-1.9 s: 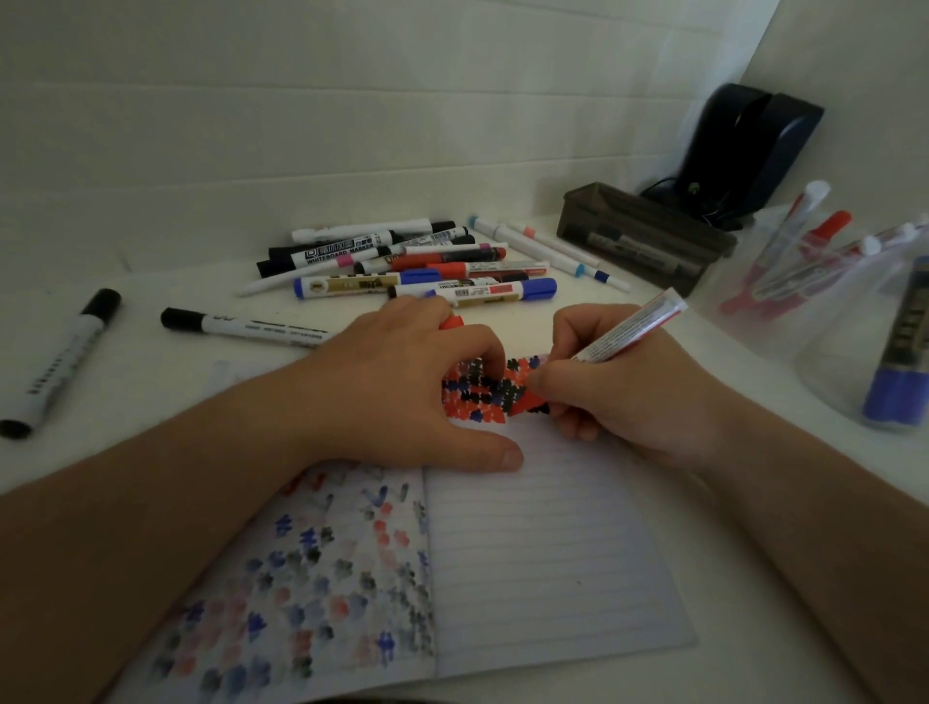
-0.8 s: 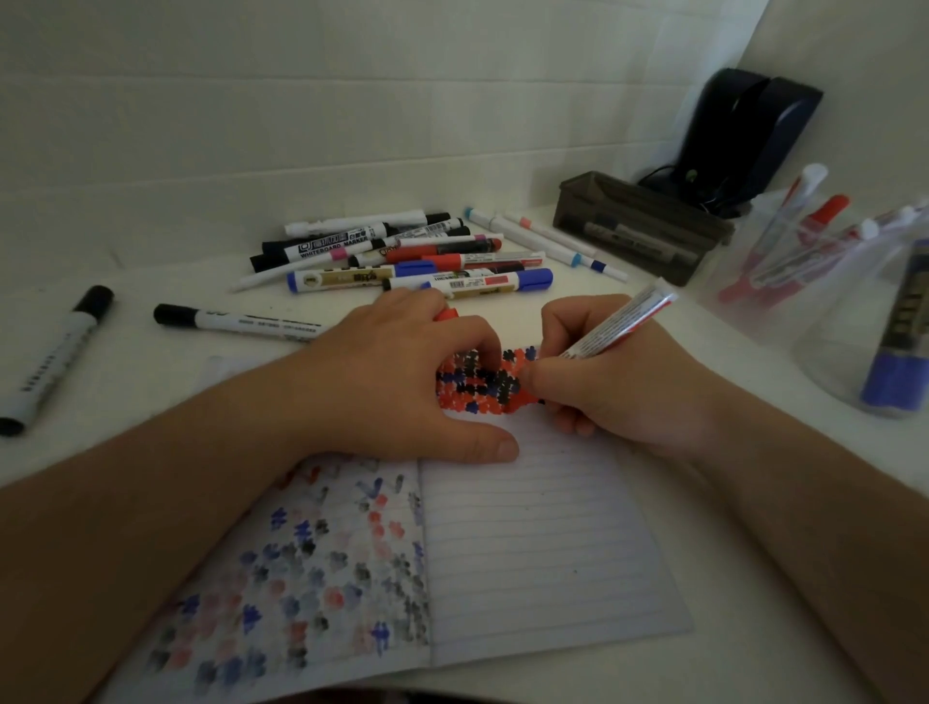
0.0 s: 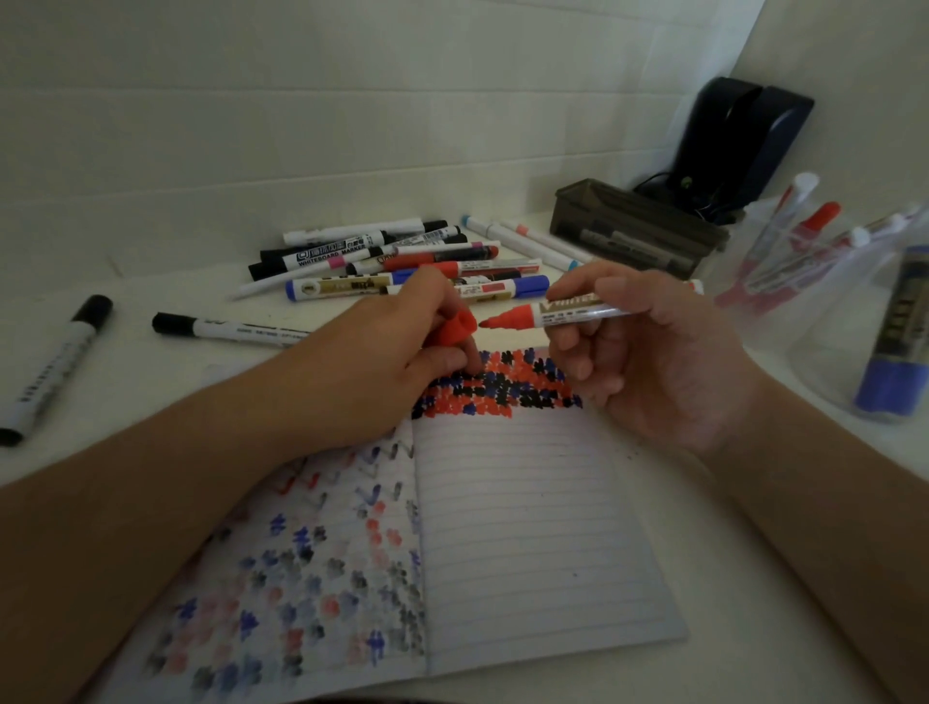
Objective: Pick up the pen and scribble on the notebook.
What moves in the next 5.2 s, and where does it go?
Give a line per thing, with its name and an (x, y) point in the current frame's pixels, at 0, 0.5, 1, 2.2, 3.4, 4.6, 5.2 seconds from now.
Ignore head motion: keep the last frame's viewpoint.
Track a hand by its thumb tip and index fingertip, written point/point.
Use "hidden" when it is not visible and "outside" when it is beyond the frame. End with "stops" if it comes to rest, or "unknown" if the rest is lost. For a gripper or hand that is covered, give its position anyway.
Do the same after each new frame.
white marker with red cap and gold label: (581, 308) (543, 315) (514, 321) hidden (864, 214) stops
blue-capped marker with gold label: (476, 289) (476, 289) (476, 289) (476, 289) (547, 267) (574, 336) (608, 345)
left hand: (463, 349)/(471, 331) (493, 342)/(499, 330) (469, 313)/(467, 333) (439, 312)/(443, 280) (498, 320)/(488, 248) (542, 354)/(541, 352) (520, 449)/(511, 366)
right hand: (581, 297)/(559, 303) (552, 307)/(556, 304) (531, 324)/(532, 330) (900, 161)/outside (476, 302)/(494, 272) (516, 319)/(553, 336) (527, 370)/(562, 377)

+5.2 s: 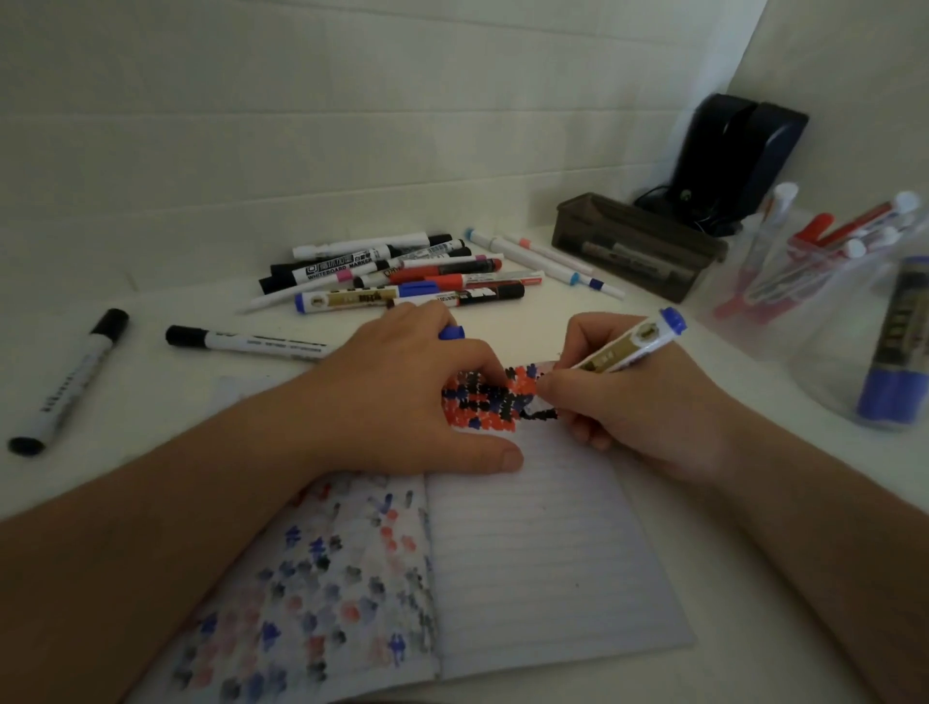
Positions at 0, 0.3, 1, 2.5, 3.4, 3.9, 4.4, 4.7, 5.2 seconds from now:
blue-capped marker with gold label: (610, 356) (604, 363) (608, 360) (525, 338) (523, 346) outside outside (883, 332) (883, 332)
slim white marker with black cap: (258, 344) (258, 344) (258, 344) (258, 344) (258, 344) (258, 344) (258, 344) (317, 315) (429, 260)
left hand: (525, 457)/(515, 377) (526, 458)/(515, 377) (524, 458)/(515, 378) (497, 350)/(496, 323) (506, 360)/(496, 342) (508, 409)/(519, 370) (492, 408)/(506, 391) (337, 360)/(400, 332) (426, 274)/(445, 236)
right hand: (531, 380)/(566, 387) (528, 388)/(566, 395) (532, 383)/(569, 390) (560, 326)/(560, 340) (553, 330)/(554, 351) outside (731, 300)/(737, 240) (457, 357)/(449, 346) (482, 332)/(473, 272)

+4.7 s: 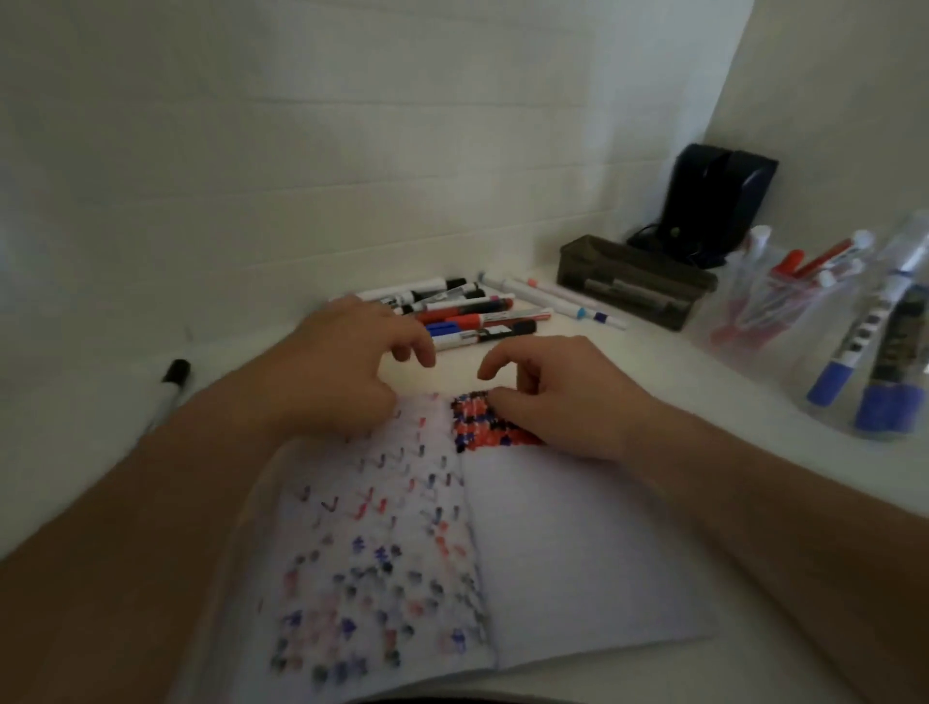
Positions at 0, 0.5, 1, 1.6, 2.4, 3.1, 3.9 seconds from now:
slim white marker with black cap: (360, 359) (466, 305) (577, 336) (565, 351) (643, 376) stops
left hand: (380, 397)/(435, 369) (459, 319)/(474, 286) (540, 384)/(522, 370) (550, 384)/(545, 347) (567, 476)/(535, 413) (567, 474)/(534, 415) (566, 464)/(538, 407)
right hand: (486, 389)/(479, 379) (508, 367)/(498, 315) (536, 299)/(527, 319) (532, 325)/(510, 292) (569, 411)/(593, 419) (565, 416)/(594, 421) (570, 412)/(601, 417)

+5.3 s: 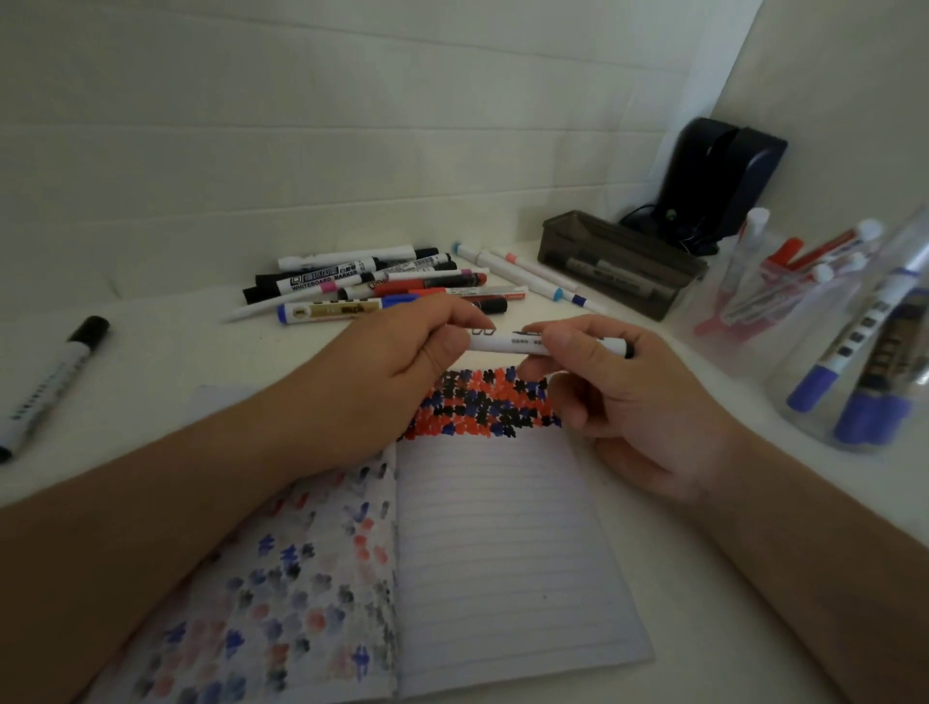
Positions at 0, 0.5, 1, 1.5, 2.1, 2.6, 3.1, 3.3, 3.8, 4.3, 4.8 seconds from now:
slim white marker with black cap: (523, 343) (525, 345) (648, 245) (610, 248) (621, 271) stops
half black, half white marker: (479, 305) (479, 305) (479, 305) (418, 307) (564, 314) (524, 343) (532, 344) (536, 345) (653, 264) (627, 359) (612, 376)
left hand: (466, 325)/(500, 327) (485, 328)/(498, 340) (412, 326)/(426, 295) (407, 304)/(414, 304) (492, 379)/(484, 296) (499, 365)/(469, 354) (503, 371)/(479, 354) (507, 368)/(482, 359) (500, 432)/(477, 358) (491, 471)/(498, 384) (489, 473)/(497, 388)
right hand: (553, 337)/(525, 341) (541, 340)/(523, 351) (663, 234)/(639, 239) (622, 245)/(638, 229) (521, 288)/(492, 314) (472, 323)/(513, 350) (475, 332)/(521, 354) (475, 334)/(517, 353) (599, 240)/(603, 260) (543, 382)/(574, 389) (541, 400)/(576, 411)

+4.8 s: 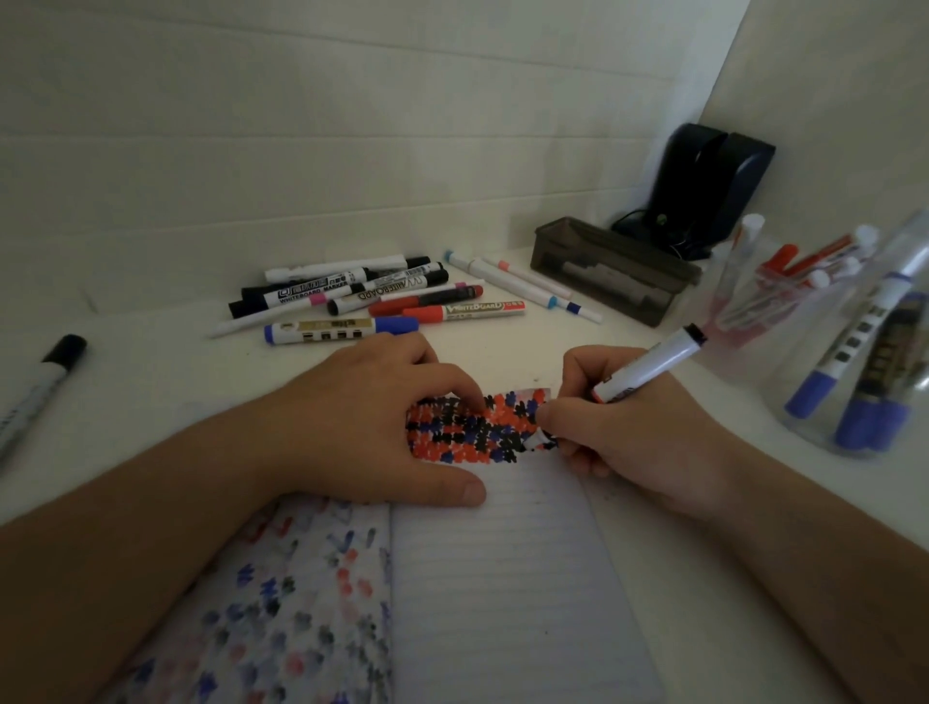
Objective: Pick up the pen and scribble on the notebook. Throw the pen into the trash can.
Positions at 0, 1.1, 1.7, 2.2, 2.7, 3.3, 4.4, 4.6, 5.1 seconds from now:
half black, half white marker: (613, 388) (607, 392) (613, 391) (614, 346) (553, 367) (506, 374) outside outside hidden
left hand: (489, 492)/(494, 401) (488, 495)/(496, 402) (491, 493)/(493, 400) (448, 381)/(448, 302) (475, 400)/(467, 310) (426, 283)/(443, 330) outside outside outside
right hand: (540, 412)/(577, 424) (540, 415)/(580, 425) (547, 421)/(585, 427) (620, 325)/(559, 337) (558, 353)/(560, 361) (511, 386)/(508, 378) outside outside outside

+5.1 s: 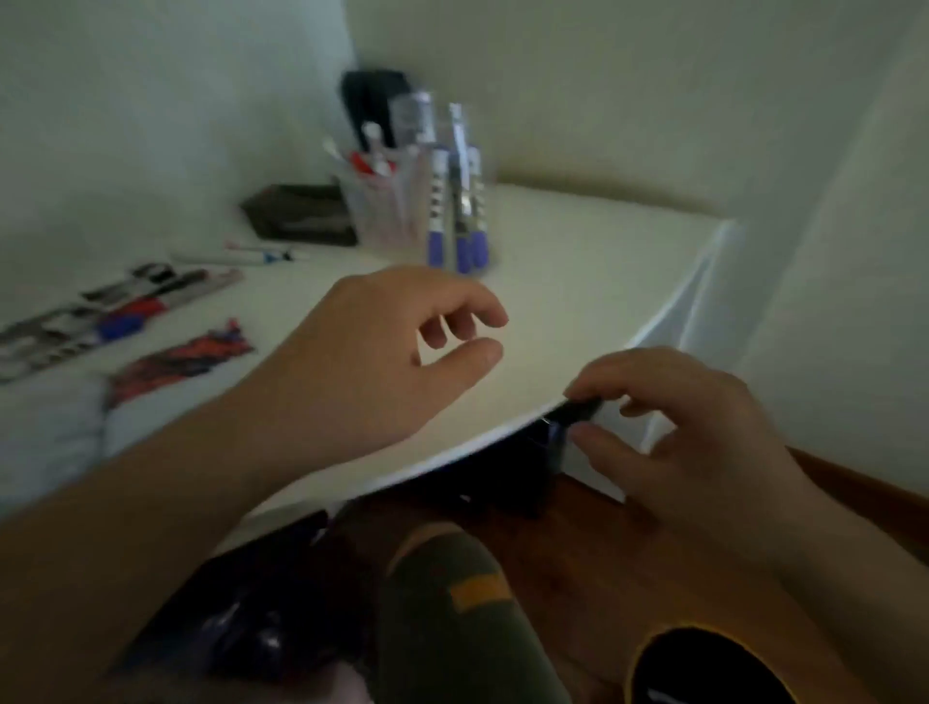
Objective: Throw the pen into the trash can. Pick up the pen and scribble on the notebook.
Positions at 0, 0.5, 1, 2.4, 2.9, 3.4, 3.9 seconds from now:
blue-capped marker with gold label: (73, 345) (113, 340) (157, 327) (253, 272) (254, 276) (284, 300) (282, 307)
white marker with red cap and red label: (181, 295) (181, 295) (89, 270) (55, 320) stops
left hand: (500, 345)/(509, 323) (109, 344)/(112, 320) (96, 317)/(126, 295) (200, 389)/(200, 328) (199, 391)/(213, 330) (202, 389)/(219, 337) (204, 389)/(221, 337)
right hand: (577, 432)/(568, 399) (183, 319)/(174, 310) (131, 260)/(145, 299) (189, 281)/(230, 287) (187, 271)/(231, 307) (220, 337)/(227, 332) (218, 345)/(248, 341)

